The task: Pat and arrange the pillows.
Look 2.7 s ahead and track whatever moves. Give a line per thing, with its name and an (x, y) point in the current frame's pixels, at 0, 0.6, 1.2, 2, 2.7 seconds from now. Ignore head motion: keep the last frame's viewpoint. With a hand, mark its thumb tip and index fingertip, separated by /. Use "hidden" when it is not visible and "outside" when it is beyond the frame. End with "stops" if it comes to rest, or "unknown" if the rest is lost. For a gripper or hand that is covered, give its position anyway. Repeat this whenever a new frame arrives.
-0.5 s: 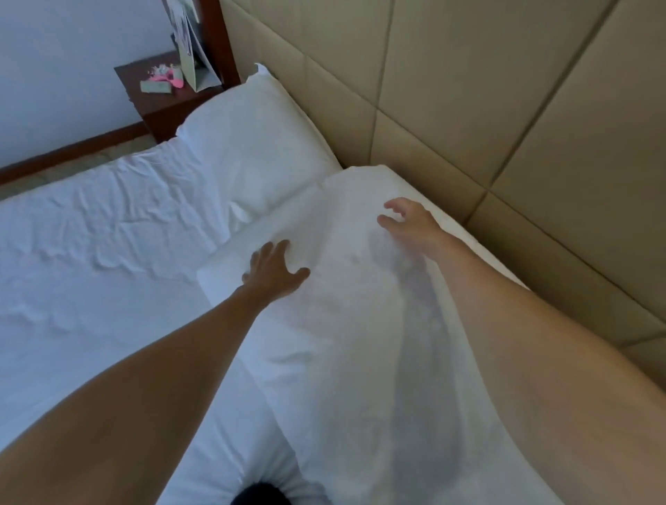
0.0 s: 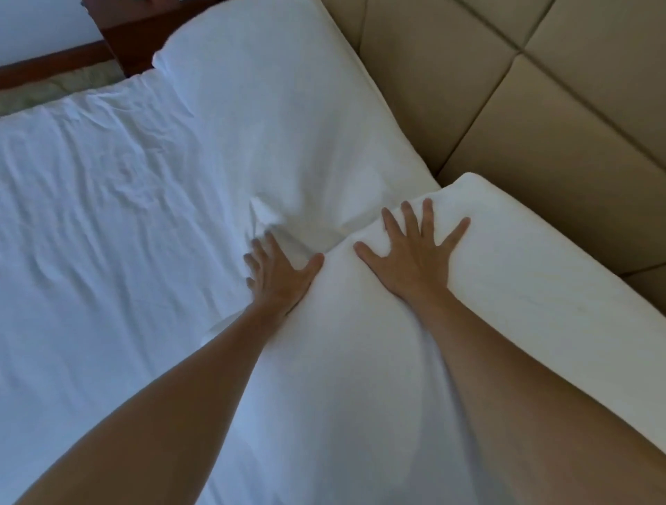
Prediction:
white pillow: (297, 120) (290, 138) outside hidden hidden
left hand: (322, 255)/(264, 229) (280, 222)/(268, 223) (50, 16)/outside unknown
right hand: (359, 240)/(389, 206) (333, 251)/(366, 199) (328, 83)/(319, 56) unknown

